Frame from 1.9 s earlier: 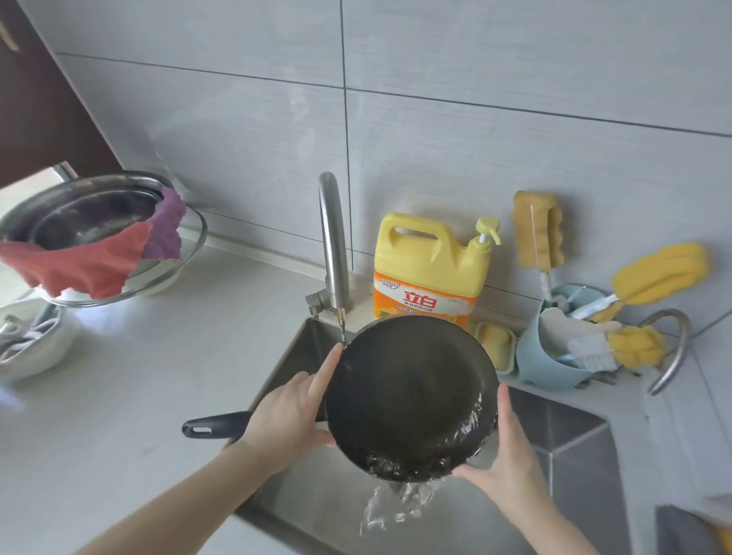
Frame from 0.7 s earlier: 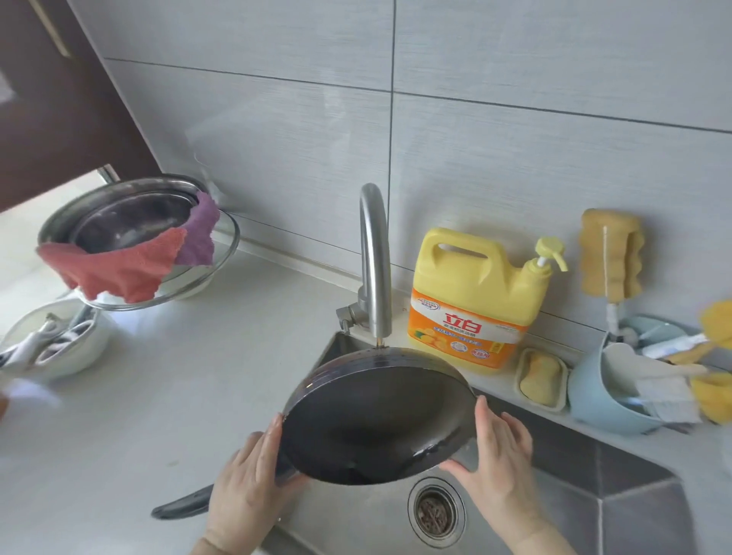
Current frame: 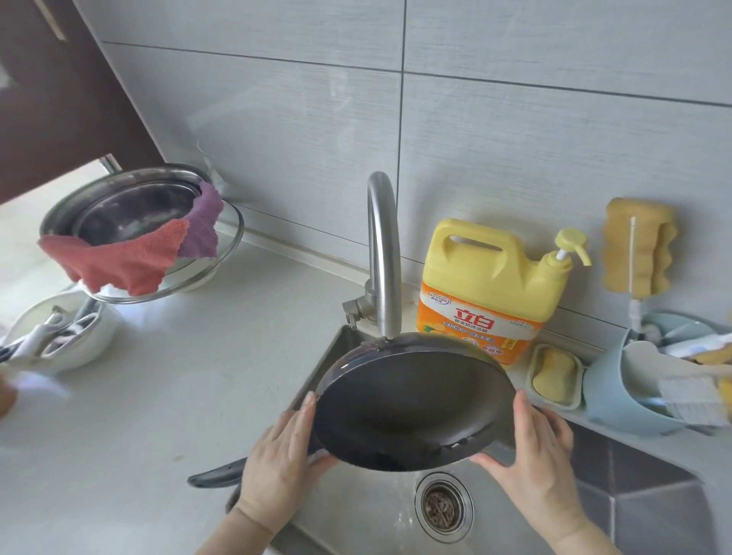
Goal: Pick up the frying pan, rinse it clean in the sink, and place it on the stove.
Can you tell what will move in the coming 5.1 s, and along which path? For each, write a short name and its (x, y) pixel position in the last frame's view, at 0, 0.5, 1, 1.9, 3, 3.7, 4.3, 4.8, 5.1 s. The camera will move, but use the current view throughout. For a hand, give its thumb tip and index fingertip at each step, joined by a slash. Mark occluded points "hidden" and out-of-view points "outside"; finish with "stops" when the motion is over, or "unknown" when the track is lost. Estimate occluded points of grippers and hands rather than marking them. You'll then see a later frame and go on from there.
black frying pan: (414, 403) (405, 412) (351, 411) (489, 432) (424, 412) (352, 412) (477, 422) (495, 425) (411, 411)
left hand: (347, 438)/(308, 386) (334, 444)/(287, 384) (299, 457)/(247, 410) (393, 455)/(355, 380) (357, 451)/(315, 388) (299, 462)/(251, 399) (386, 442)/(341, 369) (397, 462)/(355, 367) (329, 426)/(290, 368)
right hand: (469, 461)/(515, 385) (468, 478)/(505, 389) (421, 470)/(449, 378) (551, 476)/(610, 414) (479, 467)/(530, 391) (423, 478)/(452, 379) (539, 464)/(586, 400) (555, 467)/(616, 407) (476, 480)/(516, 386)

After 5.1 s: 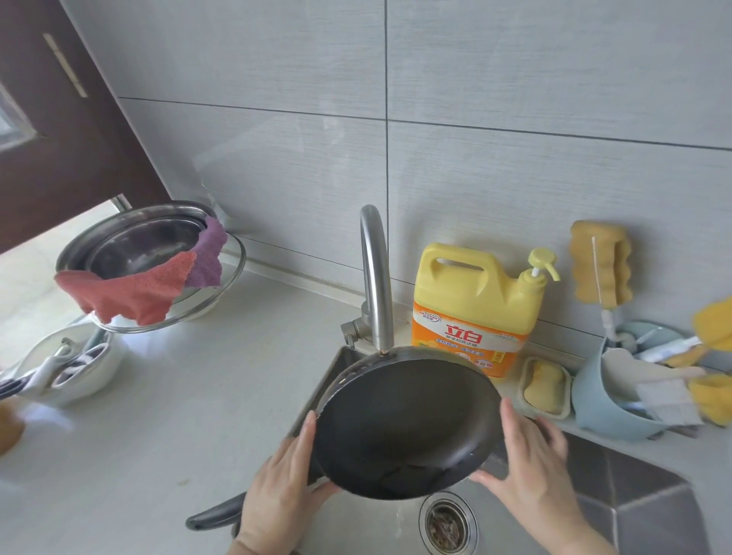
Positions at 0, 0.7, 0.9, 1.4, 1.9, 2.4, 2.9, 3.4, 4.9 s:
black frying pan: (408, 423) (405, 429) (452, 427) (381, 426) (405, 430) (505, 425) (451, 466) (382, 465) (441, 449)
left hand: (331, 439)/(293, 387) (347, 471)/(304, 411) (372, 450)/(330, 385) (326, 470)/(283, 407) (351, 480)/(310, 408) (418, 490)/(390, 380) (376, 512)/(375, 391) (302, 470)/(346, 372) (363, 502)/(373, 383)
right hand: (474, 490)/(505, 395) (465, 476)/(500, 396) (511, 464)/(549, 399) (453, 492)/(480, 392) (469, 503)/(504, 402) (559, 525)/(610, 410) outside/(545, 413) outside/(448, 454) (526, 536)/(515, 387)

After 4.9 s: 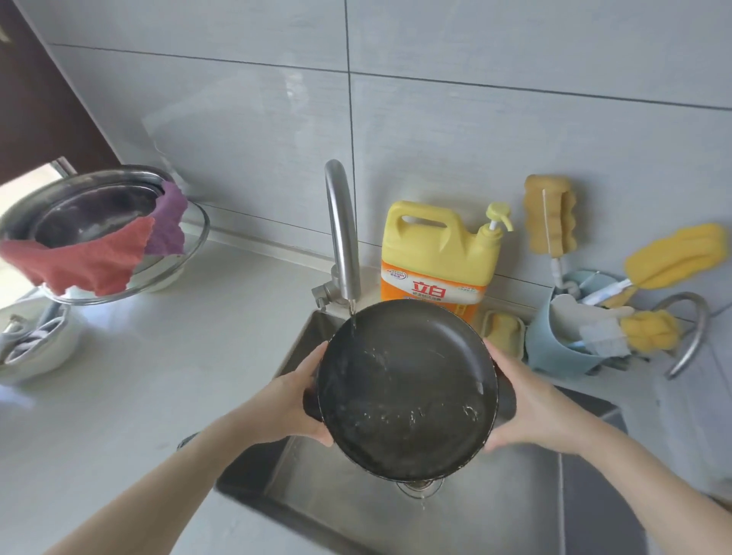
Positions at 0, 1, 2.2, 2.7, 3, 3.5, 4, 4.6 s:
black frying pan: (407, 389) (493, 367) (519, 369) (486, 445) (466, 476) (463, 488) stops
left hand: (337, 441)/(343, 336) (413, 412)/(381, 310) (413, 400)/(386, 329) (414, 467)/(425, 377) (401, 497)/(417, 412) (401, 511)/(417, 433) (311, 349)/(312, 349) (341, 273)/(333, 280)
right hand: (481, 454)/(473, 330) (547, 450)/(616, 348) (565, 429)/(647, 373) (529, 529)/(573, 435) (507, 545)/(541, 460) (503, 554)/(526, 472) (502, 549)/(529, 470) (500, 545)/(532, 473)

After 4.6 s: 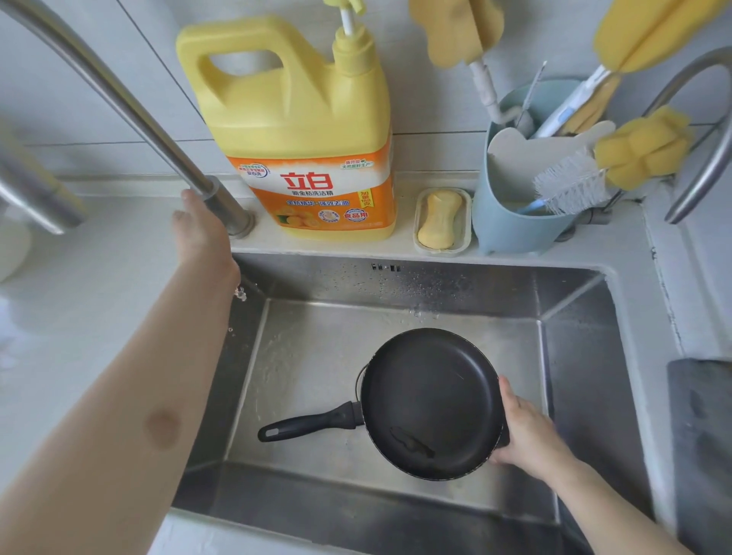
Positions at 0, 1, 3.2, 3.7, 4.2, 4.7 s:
black frying pan: (431, 404) (421, 412) hidden (433, 397) outside hidden
left hand: (186, 191)/(195, 205) (368, 454)/(356, 370) unknown
right hand: (477, 451)/(507, 368) (477, 475)/(490, 373) unknown

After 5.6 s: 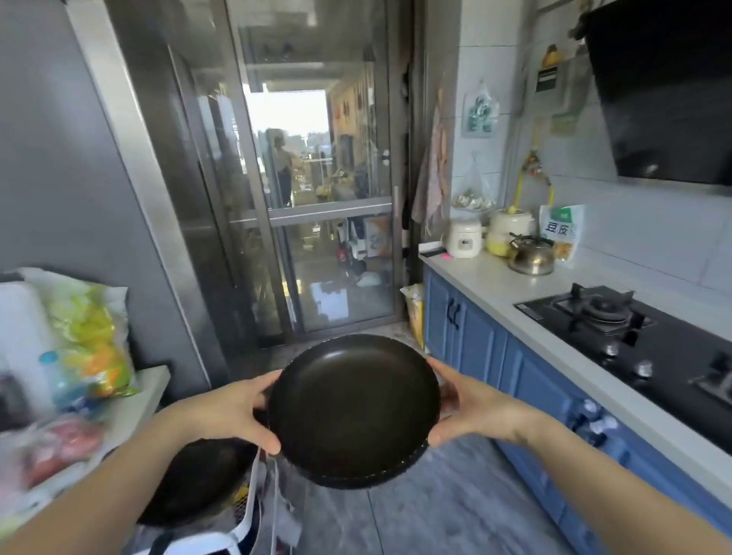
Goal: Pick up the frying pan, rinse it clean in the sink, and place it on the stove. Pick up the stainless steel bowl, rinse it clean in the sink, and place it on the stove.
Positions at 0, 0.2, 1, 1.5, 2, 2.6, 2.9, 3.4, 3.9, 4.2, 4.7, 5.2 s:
black frying pan: (353, 410) (423, 337) (524, 256) (518, 258) (517, 270) (515, 274) (515, 275) (532, 241) hidden hidden hidden hidden
left hand: (273, 460)/(302, 376) (359, 361)/(381, 312) (490, 274)/(495, 257) (492, 272)/(498, 255) (492, 280)/(501, 266) (490, 283)/(500, 268) (500, 276)/(496, 270) (595, 235)/(588, 223) outside outside unknown
right hand: (428, 444)/(417, 353) (479, 374)/(478, 312) (559, 276)/(555, 258) (543, 276)/(546, 261) (540, 290)/(547, 275) (537, 294)/(547, 282) (545, 281)/(566, 274) (698, 279)/outside outside outside unknown

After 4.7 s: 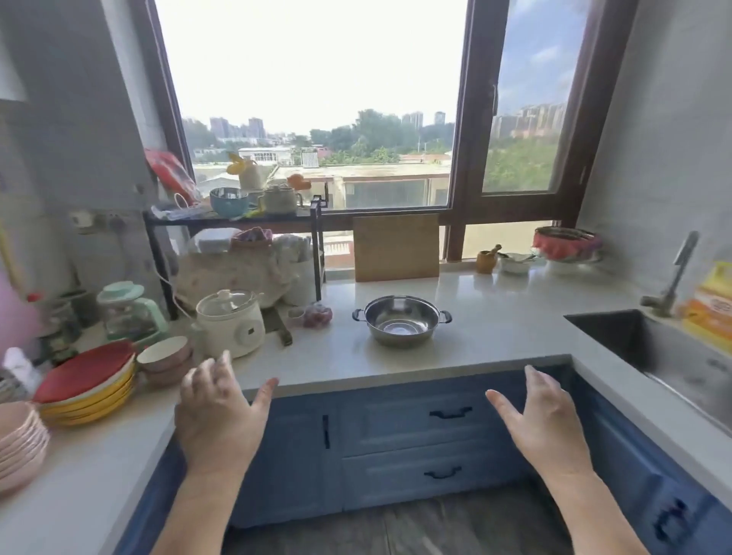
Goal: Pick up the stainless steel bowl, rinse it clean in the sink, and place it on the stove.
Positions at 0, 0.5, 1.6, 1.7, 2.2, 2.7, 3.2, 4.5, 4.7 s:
stainless steel bowl with black handles: (401, 320) (401, 320) (404, 315) (404, 314) (404, 311) (473, 282) (616, 289) (637, 376) (637, 375)
left hand: (271, 384)/(221, 364) (369, 291)/(339, 276) (375, 320)/(361, 298) (374, 320)/(362, 300) (378, 321)/(370, 295) (444, 285)/(447, 260) (576, 290)/(585, 266) (595, 361)/(619, 348) (634, 344)/(632, 328)
right hand: (490, 399)/(530, 376) (494, 306)/(518, 297) (437, 323)/(434, 302) (437, 324)/(431, 302) (436, 320)/(434, 294) (504, 303)/(512, 273) (649, 311)/(670, 279) (659, 394)/(696, 383) (660, 394)/(696, 380)

